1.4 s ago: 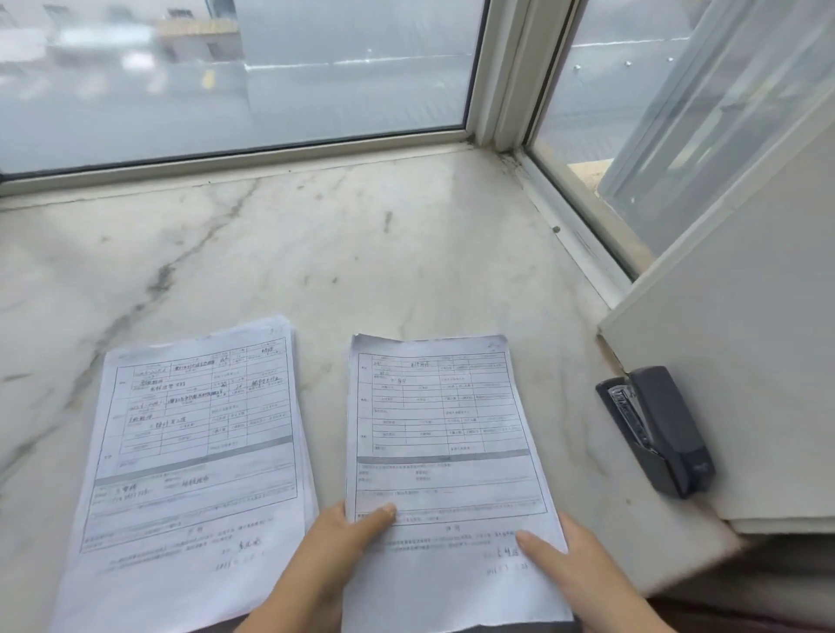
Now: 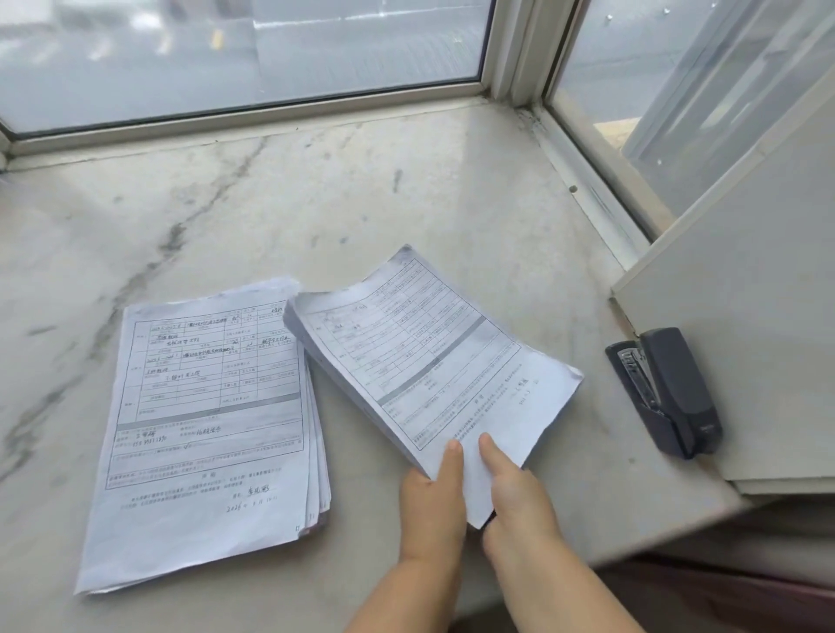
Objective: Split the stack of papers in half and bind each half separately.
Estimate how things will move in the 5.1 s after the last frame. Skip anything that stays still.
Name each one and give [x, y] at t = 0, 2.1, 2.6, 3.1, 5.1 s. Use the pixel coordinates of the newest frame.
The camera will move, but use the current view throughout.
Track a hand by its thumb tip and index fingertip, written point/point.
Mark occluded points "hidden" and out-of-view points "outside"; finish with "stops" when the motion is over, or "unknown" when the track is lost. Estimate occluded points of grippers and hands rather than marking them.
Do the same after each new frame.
stack of printed forms: [437, 369] [477, 353] [464, 383] [451, 410] hidden
left hand: [458, 444]/[467, 435] [370, 398]/[354, 381] unknown
right hand: [472, 435]/[463, 435] [564, 428]/[574, 385] unknown

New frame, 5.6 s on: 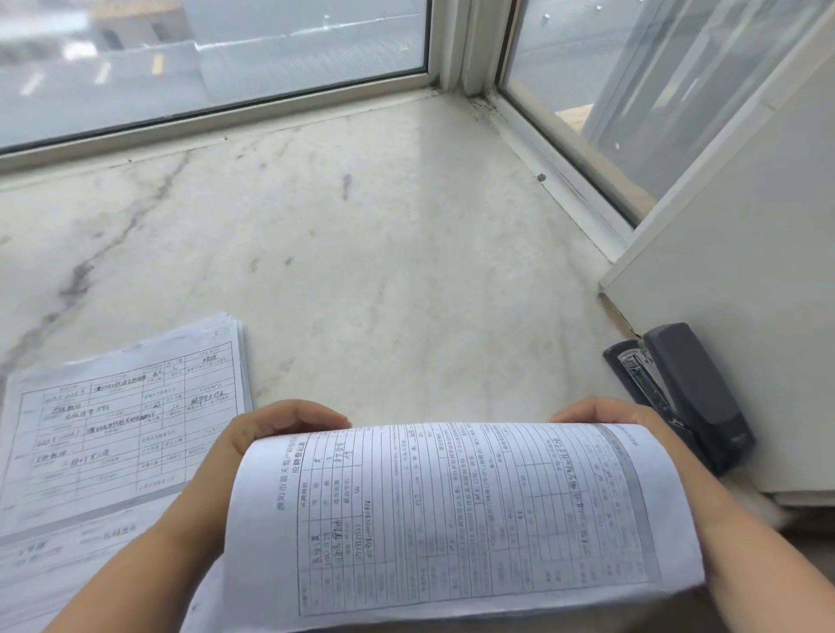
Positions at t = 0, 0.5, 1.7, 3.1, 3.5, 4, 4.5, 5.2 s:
stack of printed forms: hidden [436, 412] [444, 314] [439, 353] [434, 349] [390, 454] [344, 438] [339, 457]
dark gray stapler: [681, 395] [681, 395] [681, 395] [681, 395] [681, 395] [681, 395] [675, 388] [629, 472]

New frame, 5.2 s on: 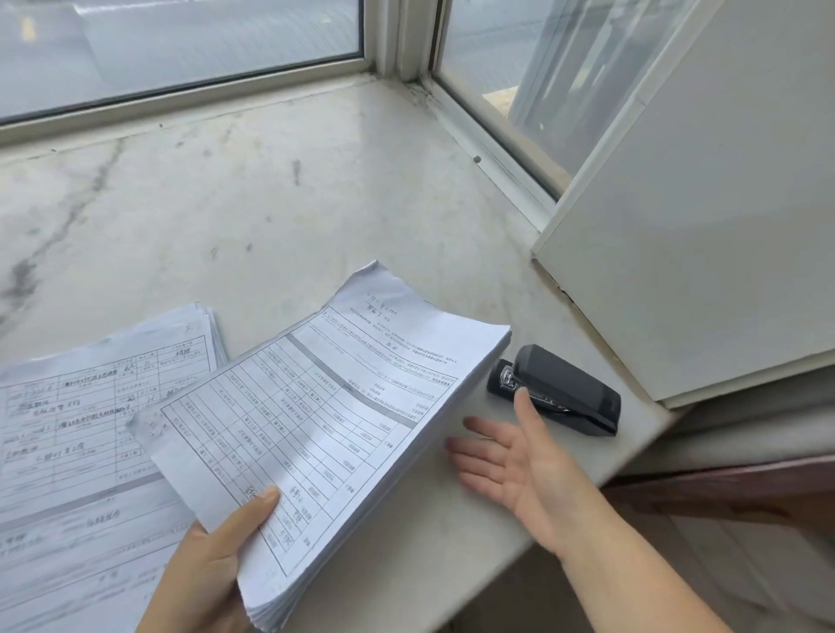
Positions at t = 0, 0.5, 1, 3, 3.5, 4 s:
stack of printed forms: [329, 411] [318, 439] [326, 445] [336, 442] [348, 414] [358, 390]
dark gray stapler: [557, 389] [557, 389] [557, 389] [551, 391] [527, 370] [559, 390]
left hand: [287, 496]/[307, 469] [316, 508]/[301, 478] [338, 518]/[319, 490] [355, 518]/[344, 496] unknown
right hand: [507, 394]/[460, 423] [468, 373]/[454, 376] [489, 375]/[474, 380] [509, 303]/[532, 302] [518, 319]/[528, 307] [550, 282]/[544, 306]

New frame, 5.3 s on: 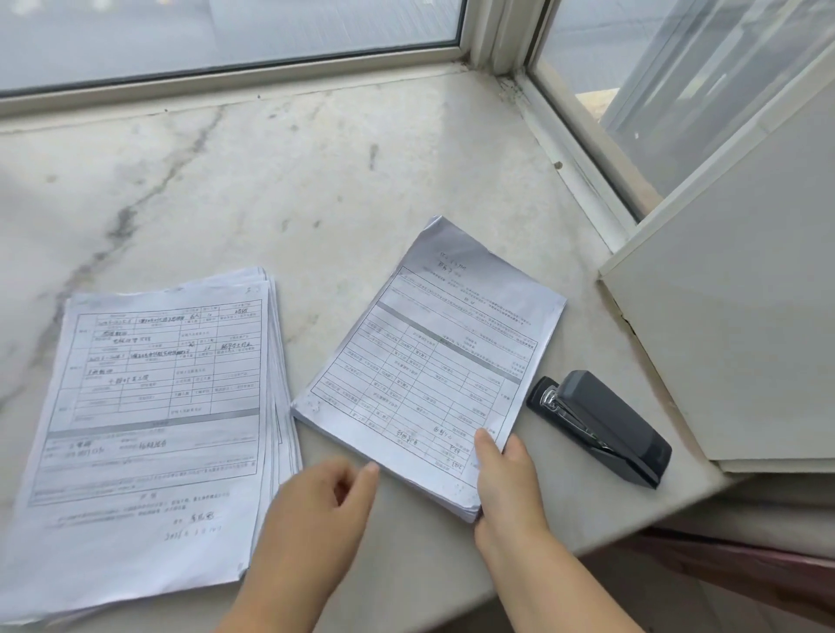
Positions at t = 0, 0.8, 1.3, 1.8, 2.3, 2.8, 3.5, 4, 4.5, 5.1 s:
stack of printed forms: [437, 359] [423, 311] [368, 326] stops
stack of printed forms: [159, 428] [159, 428] [228, 409] [238, 418] [147, 335] [151, 335] [119, 393] [175, 369] [199, 482] [140, 453]
left hand: [375, 459]/[370, 497] [230, 489]/[228, 449] [86, 485]/[96, 482] [112, 492]/[104, 479] outside outside outside outside [13, 585]/[25, 531] outside
right hand: [474, 432]/[467, 419] [451, 416]/[451, 429] [281, 415]/[288, 437] [257, 434]/[256, 432] [136, 420]/[89, 405] [97, 410]/[62, 387] [57, 447]/[52, 395] [138, 403]/[118, 383] [253, 456]/[247, 450] [155, 452]/[170, 414]

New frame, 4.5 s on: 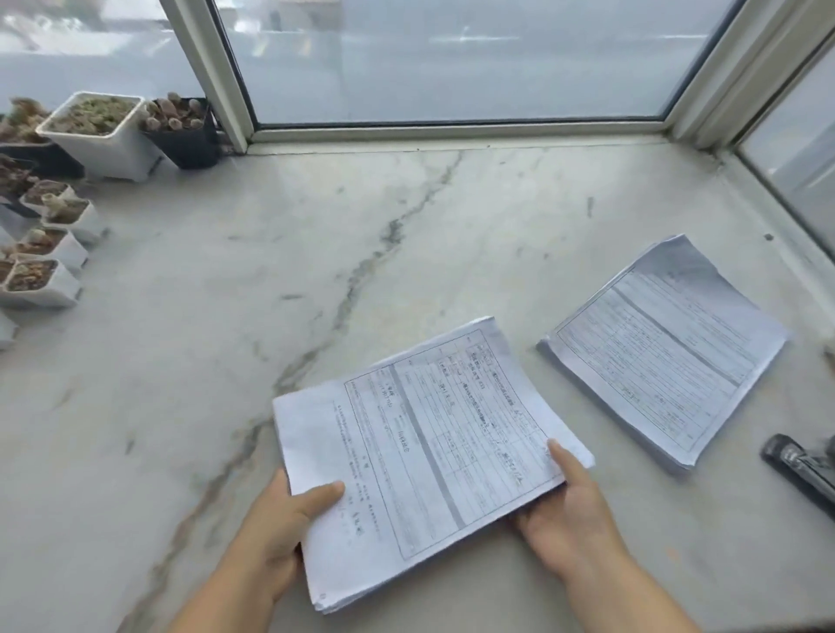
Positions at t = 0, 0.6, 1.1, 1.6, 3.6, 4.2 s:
stack of printed forms: [424, 457] [402, 421] [410, 416] [424, 401] [419, 336] [417, 352]
left hand: [343, 496]/[341, 457] [321, 464]/[319, 445] [328, 466]/[311, 424] [316, 415]/[313, 399] [360, 400]/[346, 357] [359, 410]/[346, 372]
right hand: [533, 440]/[510, 435] [503, 413]/[492, 388] [511, 430]/[512, 385] [498, 431]/[492, 411] [464, 391]/[455, 348] [456, 390]/[444, 369]

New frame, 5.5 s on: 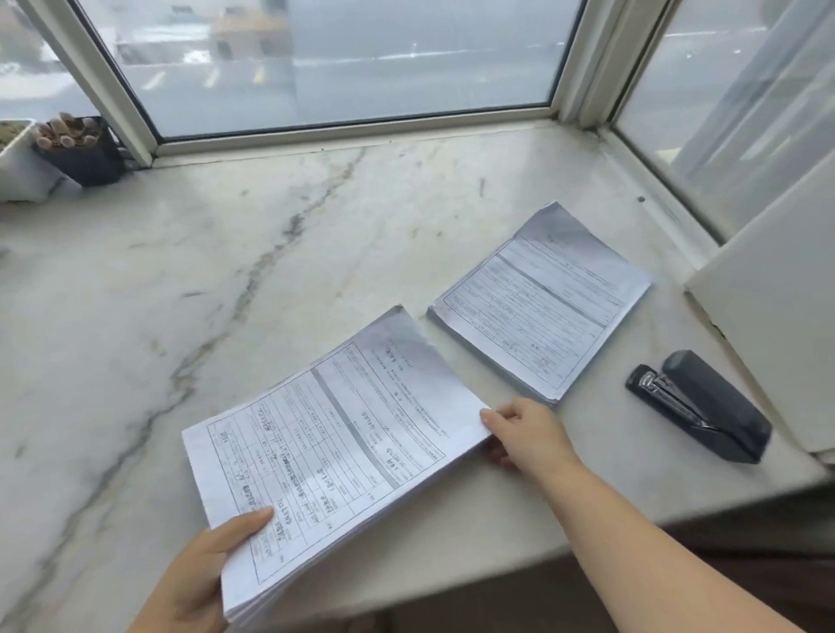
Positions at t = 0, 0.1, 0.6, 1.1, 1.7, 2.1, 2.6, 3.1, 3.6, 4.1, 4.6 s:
stack of printed forms: [333, 450] [331, 454] [305, 461] [203, 466] [219, 496] [220, 509] [225, 511] [233, 515] [218, 522] [268, 484] [245, 506]
dark gray stapler: [701, 405] [701, 405] [671, 411] [449, 455] [432, 478] stops
left hand: [288, 558]/[310, 500] [302, 536]/[309, 496] [276, 539]/[284, 501] [160, 555]/[204, 498] [176, 590]/[195, 550] [193, 606]/[179, 577] [185, 606]/[175, 579] [183, 612]/[171, 588] [196, 613]/[188, 593] [230, 571]/[232, 541] [194, 602]/[211, 565]
right hand: [486, 414]/[489, 421] [542, 402]/[543, 401] [677, 439]/[680, 401] [416, 486]/[426, 420] [359, 438]/[350, 438] [360, 453]/[346, 461] [375, 457]/[357, 461] [379, 463]/[361, 471] [419, 457]/[411, 477] [415, 413]/[423, 405] [407, 430]/[420, 424]

